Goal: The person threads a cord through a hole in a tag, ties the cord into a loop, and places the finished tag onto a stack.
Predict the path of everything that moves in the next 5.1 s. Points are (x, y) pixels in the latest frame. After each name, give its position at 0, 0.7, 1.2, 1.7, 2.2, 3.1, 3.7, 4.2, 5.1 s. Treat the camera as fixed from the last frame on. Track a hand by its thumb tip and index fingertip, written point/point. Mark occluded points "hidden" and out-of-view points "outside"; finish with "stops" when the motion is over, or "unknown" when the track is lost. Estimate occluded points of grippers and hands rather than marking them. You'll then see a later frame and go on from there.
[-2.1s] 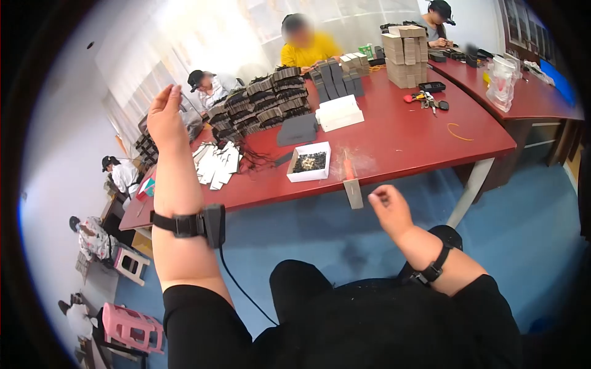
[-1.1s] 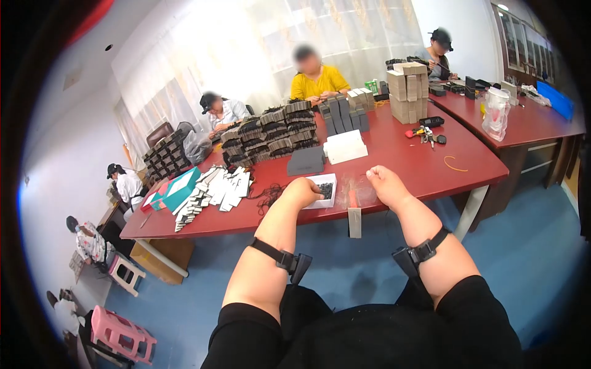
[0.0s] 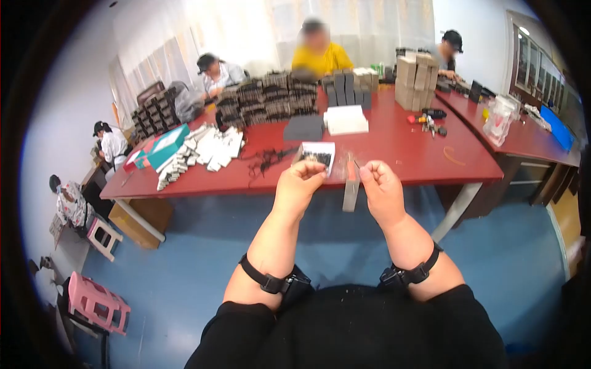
black cord: (357, 167) (350, 157) (343, 177) (349, 181) (377, 193) (358, 220) (364, 223) (363, 232) (354, 208)
left hand: (325, 174)/(323, 168) (310, 157)/(311, 155) (337, 175)/(333, 171) (343, 185)/(339, 180) (369, 213)/(372, 215) (347, 210)/(342, 188) (345, 212)/(341, 189) (348, 213)/(351, 201) (347, 217)/(351, 206)
right hand: (362, 170)/(361, 174) (354, 157)/(353, 159) (346, 183)/(349, 186) (350, 183)/(351, 179) (392, 161)/(388, 160) (356, 200)/(356, 203) (358, 201)/(358, 202) (357, 205)/(354, 209) (354, 210)/(355, 213)

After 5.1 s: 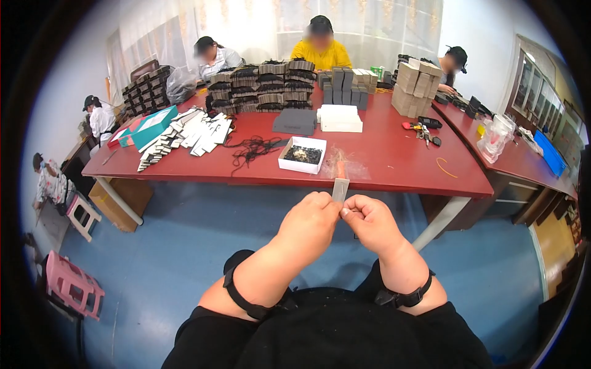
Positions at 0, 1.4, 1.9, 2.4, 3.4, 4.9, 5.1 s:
white and black paper tag pair: (340, 191) (340, 191) (340, 191) (340, 191) (340, 191) (335, 210) (315, 222)
black cord: (343, 209) (340, 228) (341, 243) (343, 214) (332, 211) (315, 221) (323, 214)
left hand: (334, 219)/(339, 208) (333, 230)/(337, 224) (337, 242)/(342, 239) (328, 212)/(328, 202) (324, 210)/(321, 207) (302, 230)/(300, 230) (304, 234)/(301, 234)
right hand: (342, 212)/(343, 215) (346, 229)/(346, 225) (348, 247)/(347, 243) (343, 208)/(342, 210) (340, 212)/(338, 213) (332, 216)/(328, 209) (324, 228)/(321, 219)

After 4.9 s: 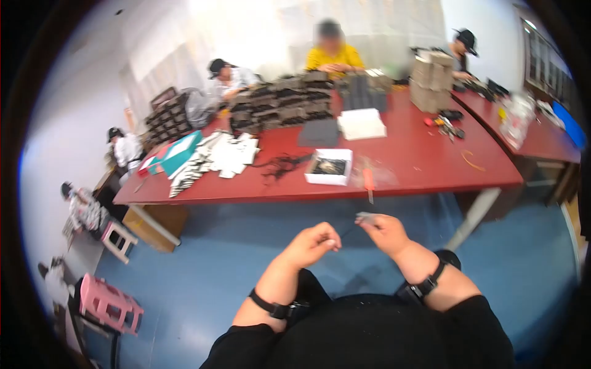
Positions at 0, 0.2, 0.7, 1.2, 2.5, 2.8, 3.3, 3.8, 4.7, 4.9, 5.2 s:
white and black paper tag pair: (366, 219) (347, 233) (346, 252) (341, 259) (375, 256) (365, 262) (346, 243) (248, 142) hidden hidden hidden
black cord: (347, 232) (353, 225) (356, 225) (355, 227) (367, 230) (379, 232) hidden hidden hidden hidden hidden
left hand: (335, 242)/(333, 242) (337, 246)/(334, 246) (337, 242)/(335, 243) (338, 243)/(336, 244) (362, 240)/(362, 226) (370, 262)/(373, 251) (353, 251)/(347, 251) (262, 153)/(251, 149) (302, 148)/(301, 138) (307, 163)/(306, 153) (300, 164)/(296, 154)
right hand: (363, 225)/(359, 218) (357, 238)/(353, 229) (373, 206)/(370, 210) (372, 205)/(369, 209) (366, 227)/(360, 227) (384, 211)/(381, 210) (396, 198)/(395, 201) (406, 164)/(405, 165) stops

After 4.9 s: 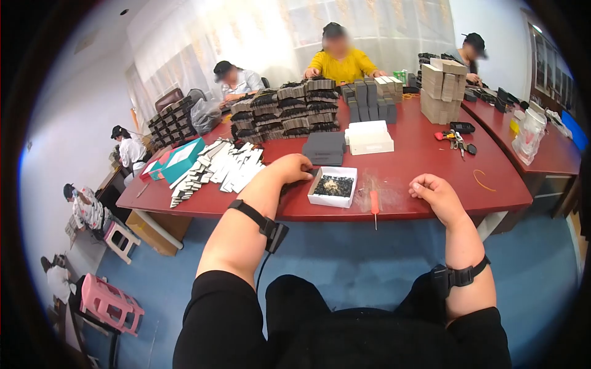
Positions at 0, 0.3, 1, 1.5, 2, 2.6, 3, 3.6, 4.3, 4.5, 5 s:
black paper tag: (306, 175) (309, 172) (286, 158) (273, 157) (288, 168) (276, 164) (285, 170) (274, 162) (388, 243) (367, 234) (367, 234)
white paper tag: hidden hidden hidden hidden (362, 151) (368, 162) (403, 173) (442, 160) (441, 168) (415, 221) (373, 241)
left hand: (310, 179)/(309, 168) (302, 180)/(299, 169) (286, 172)/(284, 170) (271, 170)/(270, 172) (281, 172)/(277, 174) (274, 172)/(271, 159) (275, 166)/(275, 169) (246, 163)/(248, 167) (377, 233)/(376, 223) (356, 220)/(352, 210) (305, 183)/(299, 176)
right hand: (415, 185)/(412, 187) (415, 186)/(412, 187) (397, 179)/(397, 180) (372, 164)/(375, 142) (375, 161)/(371, 143) (379, 168)/(383, 161) (417, 174)/(421, 176) (449, 165)/(444, 167) (448, 166)/(445, 171) (420, 225)/(420, 225) (376, 244)/(379, 246)

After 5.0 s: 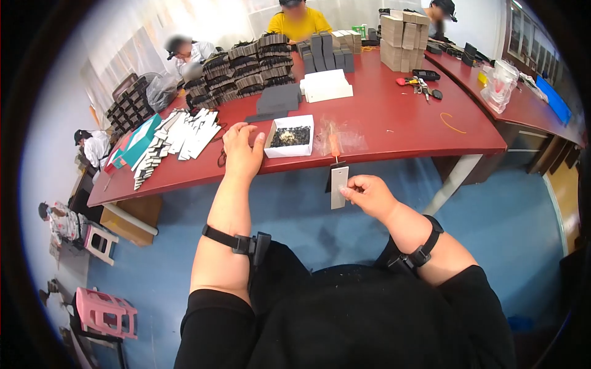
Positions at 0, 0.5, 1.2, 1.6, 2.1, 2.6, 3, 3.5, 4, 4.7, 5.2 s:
white paper tag: (339, 187) (338, 183) (333, 173) stops
black cord: hidden hidden hidden hidden hidden (229, 121) (215, 100) (211, 106) (312, 141) (314, 178) (310, 188)
left hand: (260, 136)/(254, 129) (262, 139)/(256, 130) (247, 140)/(244, 131) (229, 138)/(224, 132) (252, 128)/(243, 128) (222, 99)/(219, 93) (190, 69)/(193, 71) (201, 99)/(201, 100) (290, 171)/(289, 168) (306, 183)/(302, 181) (311, 191)/(307, 184)
right hand: (342, 189)/(346, 192) (341, 189)/(343, 190) (316, 143)/(319, 146) (314, 142)/(314, 141) (317, 142)/(321, 144) (321, 143)/(324, 143) (317, 141)/(321, 142) (313, 150)/(313, 145) (340, 118)/(338, 119) (330, 174)/(328, 175) (321, 190)/(321, 185)

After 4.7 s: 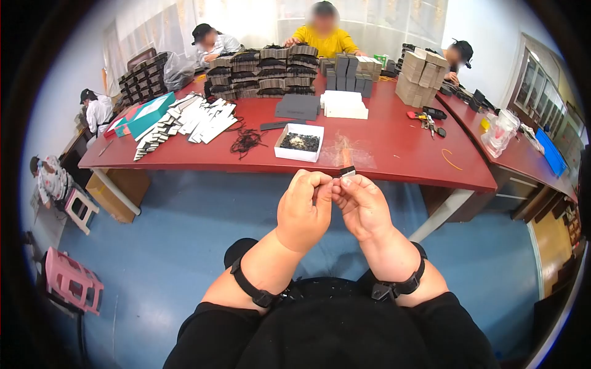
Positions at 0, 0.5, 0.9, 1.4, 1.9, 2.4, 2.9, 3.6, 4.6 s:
black cord: (335, 181) (330, 189) (333, 192) (335, 190) (334, 192) (344, 225) (333, 225) (332, 211) (332, 210)
left hand: (329, 183)/(326, 181) (331, 192)/(329, 185) (331, 196)/(330, 191) (327, 195)/(326, 191) (274, 196)/(275, 198) (306, 212)/(313, 203) (326, 217)/(321, 199) (327, 217)/(328, 207) (325, 215)/(325, 198)
right hand: (348, 180)/(346, 181) (340, 193)/(340, 188) (340, 198)/(335, 195) (358, 179)/(347, 180) (403, 164)/(400, 163) (375, 185)/(370, 182) (345, 199)/(340, 188) (337, 213)/(338, 203) (341, 211)/(342, 203)

